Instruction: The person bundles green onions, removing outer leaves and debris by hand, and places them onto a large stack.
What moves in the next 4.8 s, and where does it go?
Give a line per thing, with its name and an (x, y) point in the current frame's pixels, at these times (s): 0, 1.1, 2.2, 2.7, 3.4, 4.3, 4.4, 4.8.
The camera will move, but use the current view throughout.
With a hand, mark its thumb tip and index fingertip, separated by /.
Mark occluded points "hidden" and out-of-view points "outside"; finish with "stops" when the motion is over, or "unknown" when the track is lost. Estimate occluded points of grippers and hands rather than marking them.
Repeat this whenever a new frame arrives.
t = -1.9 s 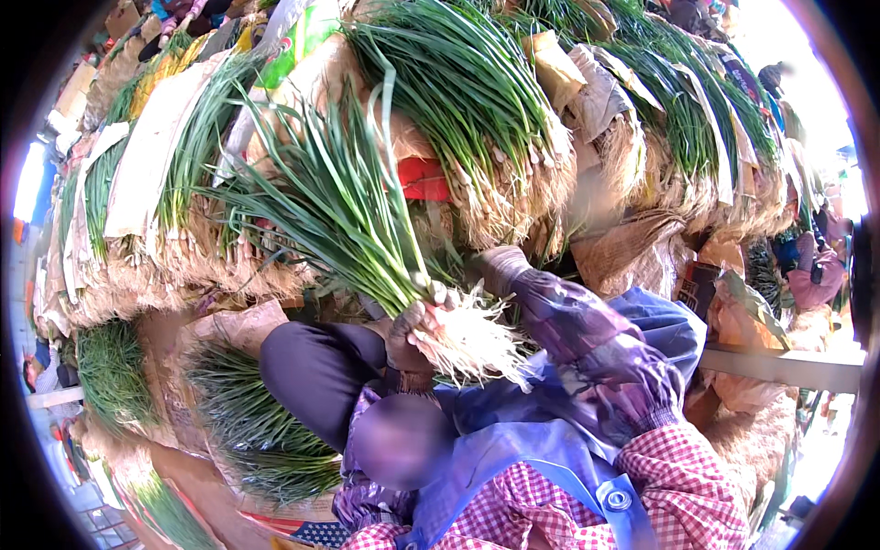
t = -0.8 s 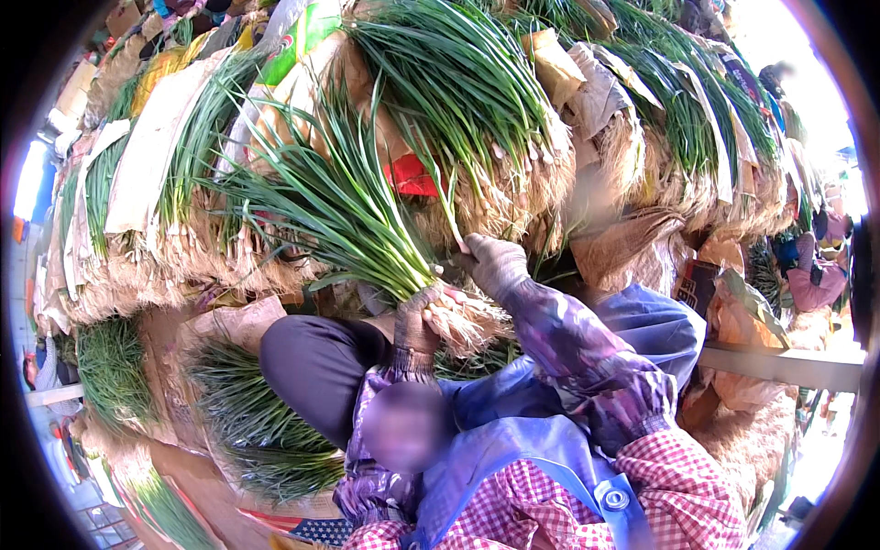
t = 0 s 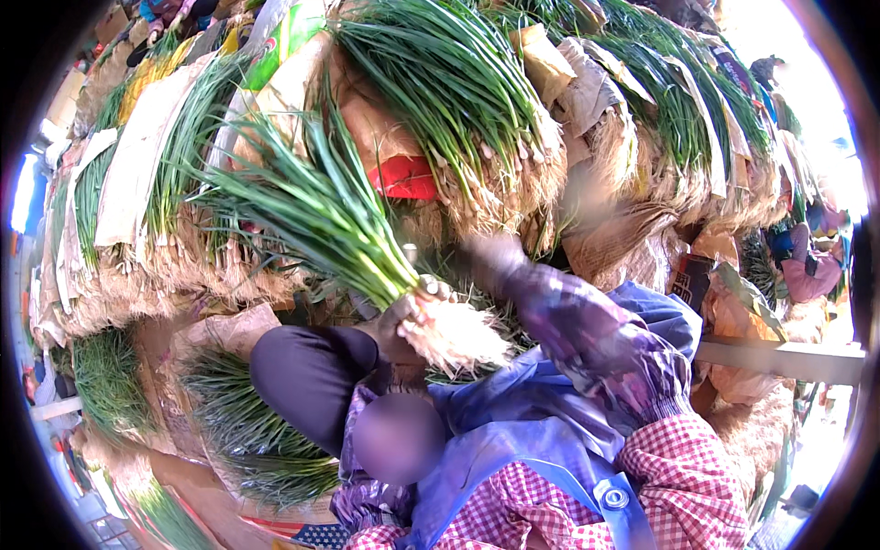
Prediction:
bunch of green onions: (355, 250) (371, 250) (372, 250) (374, 243) (356, 242) (371, 250) (362, 251) (361, 248)
single green onion: hidden hidden hidden hidden (454, 172) (444, 221) (431, 224) hidden
left hand: (417, 304)/(430, 260) (424, 310)/(438, 301) (423, 306)/(439, 320) (433, 306)/(439, 295) (417, 308)/(423, 271) (427, 303)/(436, 278) (413, 307)/(417, 274) (416, 302)/(425, 261)
right hand: (468, 251)/(479, 244) (426, 247)/(423, 254) (427, 240)/(431, 236) (434, 243)/(446, 241) (466, 229)/(480, 227) (484, 214)/(478, 224) (473, 264)/(483, 265) (464, 249)/(479, 249)

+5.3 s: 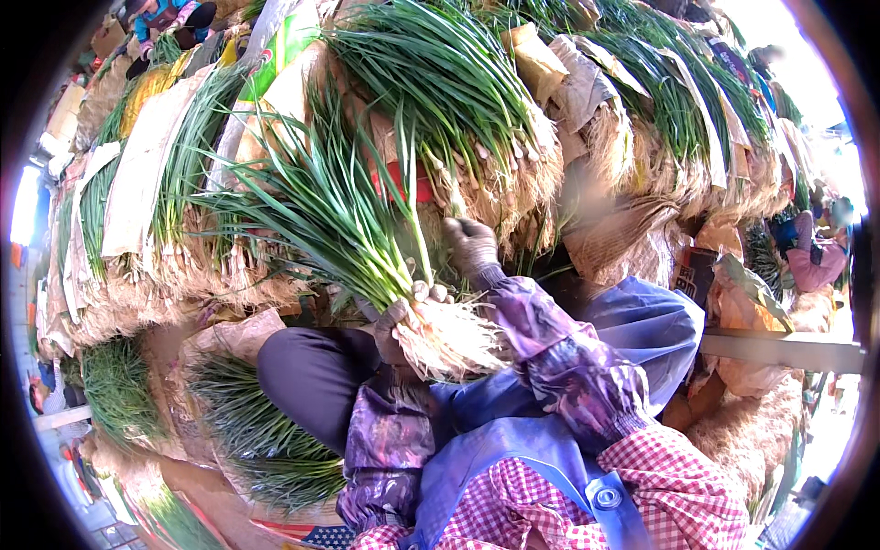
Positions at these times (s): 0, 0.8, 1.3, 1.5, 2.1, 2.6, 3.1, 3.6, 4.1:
bunch of green onions: (362, 257) (364, 263) (365, 264) (367, 258) (384, 251) (360, 266) (374, 256) (365, 266) (372, 255)
single green onion: (435, 162) (424, 241) (425, 240) (413, 222) hidden hidden hidden hidden hidden
single green onion: hidden hidden hidden hidden hidden (439, 208) (435, 231) (432, 244) hidden
left hand: (401, 307)/(417, 294) (407, 310)/(431, 308) (399, 314)/(419, 292) (401, 311)/(428, 304) (400, 312)/(430, 275) (404, 309)/(433, 284) (401, 311)/(434, 278) (398, 312)/(422, 271) (409, 314)/(434, 281)
right hand: (444, 223)/(440, 232) (433, 272)/(443, 264) (430, 241)/(430, 247) (419, 224)/(424, 222) (478, 222)/(482, 211) (461, 269)/(470, 262) (437, 239)/(427, 251) (454, 276)/(458, 274) (448, 243)/(449, 227)

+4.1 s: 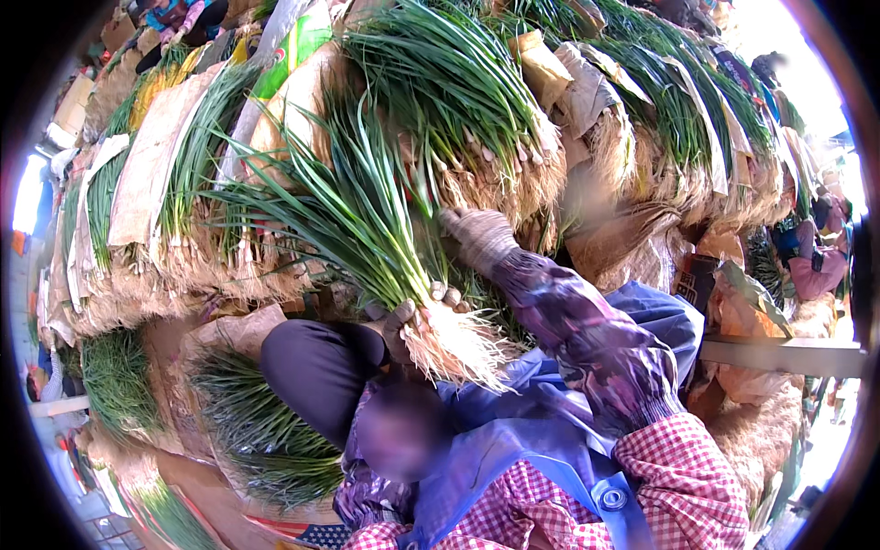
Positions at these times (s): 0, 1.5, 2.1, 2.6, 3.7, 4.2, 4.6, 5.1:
bunch of green onions: (378, 249) (371, 245) (367, 249) (368, 249) (366, 247) (354, 246) (369, 252) (356, 244)
left hand: (413, 307)/(437, 276) (387, 302)/(419, 283) (387, 304)/(412, 282) (390, 308)/(419, 280) (388, 303)/(409, 273) (379, 300)/(403, 274) (391, 303)/(415, 278) (372, 311)/(396, 287)
right hand: (451, 242)/(453, 226) (427, 247)/(418, 250) (428, 253)/(430, 259) (443, 197)/(459, 183) (492, 298)/(493, 288) (431, 236)/(433, 240) (441, 226)/(440, 230) (411, 291)/(402, 279)

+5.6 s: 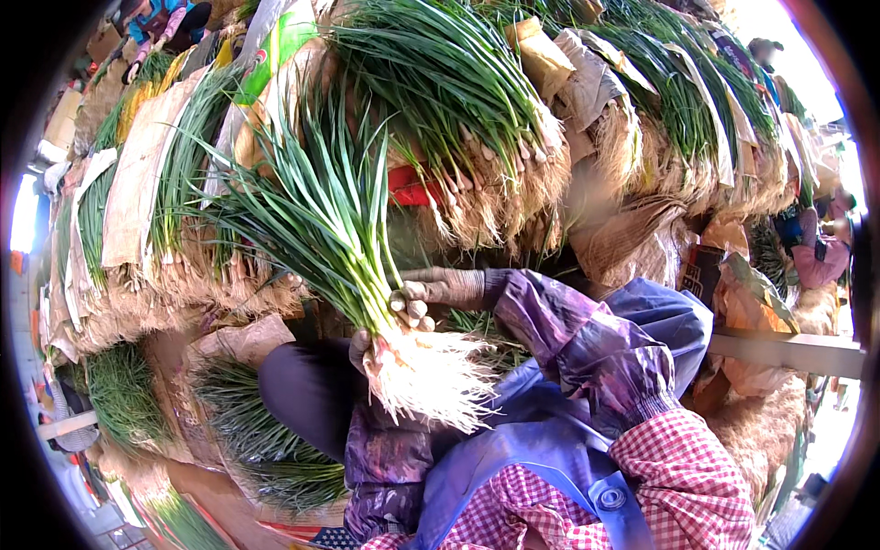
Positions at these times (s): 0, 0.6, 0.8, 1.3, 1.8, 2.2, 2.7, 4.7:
bunch of green onions: (351, 256) (361, 264) (348, 268) (371, 265) (373, 270) (375, 265) (368, 267) (371, 278)
left hand: (361, 332)/(400, 304) (368, 328)/(414, 289) (369, 332)/(410, 301) (405, 323)/(432, 308) (400, 324)/(431, 304) (393, 327)/(418, 296) (388, 321)/(419, 297) (386, 327)/(418, 301)
right hand: (408, 291)/(390, 291) (421, 209)/(444, 193) (415, 230)/(423, 221) (429, 277)/(437, 273) (426, 249)/(427, 258) (453, 202)/(461, 195) (427, 215)/(446, 204) (445, 273)/(452, 273)

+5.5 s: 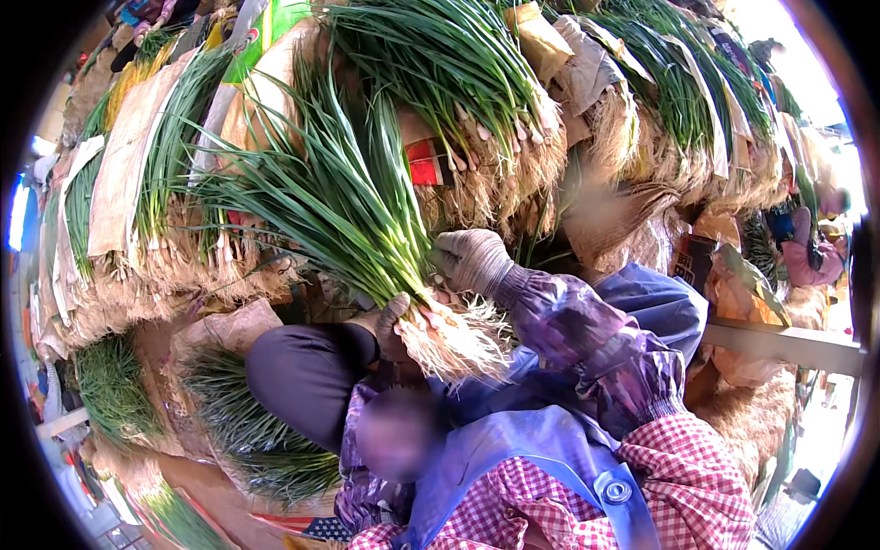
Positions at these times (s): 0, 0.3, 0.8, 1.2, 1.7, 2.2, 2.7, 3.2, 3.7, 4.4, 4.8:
left hand: (393, 302)/(435, 291) (387, 304)/(427, 279) (388, 298)/(421, 274) (388, 295)/(422, 269) (382, 300)/(415, 271) (375, 297)/(421, 273) (383, 297)/(418, 265) (378, 300)/(423, 274) (370, 305)/(418, 274) (369, 301)/(416, 271) (374, 301)/(423, 275)
right hand: (435, 260)/(441, 257) (506, 259)/(512, 256) (441, 173)/(445, 167) (433, 214)/(438, 214) (461, 197)/(464, 200) (422, 164)/(432, 159) (464, 150)/(481, 137) (427, 253)/(437, 247) (481, 246)/(479, 263) (433, 226)/(437, 220) (435, 221)/(434, 217)

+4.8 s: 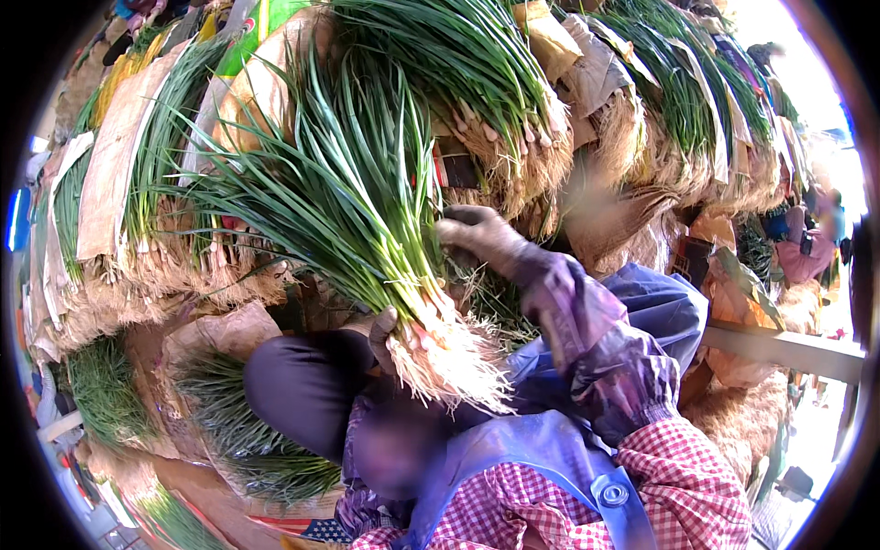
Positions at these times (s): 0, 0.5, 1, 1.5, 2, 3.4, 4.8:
bunch of green onions: (385, 249) (381, 251) (371, 262) (372, 254) (296, 267) (412, 264) (302, 249)
left hand: (382, 312)/(431, 284) (392, 306)/(436, 285) (372, 320)/(413, 287) (352, 333)/(381, 293) (332, 336)/(353, 296) (403, 321)/(431, 283) (394, 373)/(544, 259)
right hand: (443, 226)/(441, 221) (457, 216)/(455, 218) (492, 304)/(487, 277) (462, 302)/(434, 252) (442, 309)/(428, 274) (529, 289)/(504, 254) (644, 314)/(617, 316)

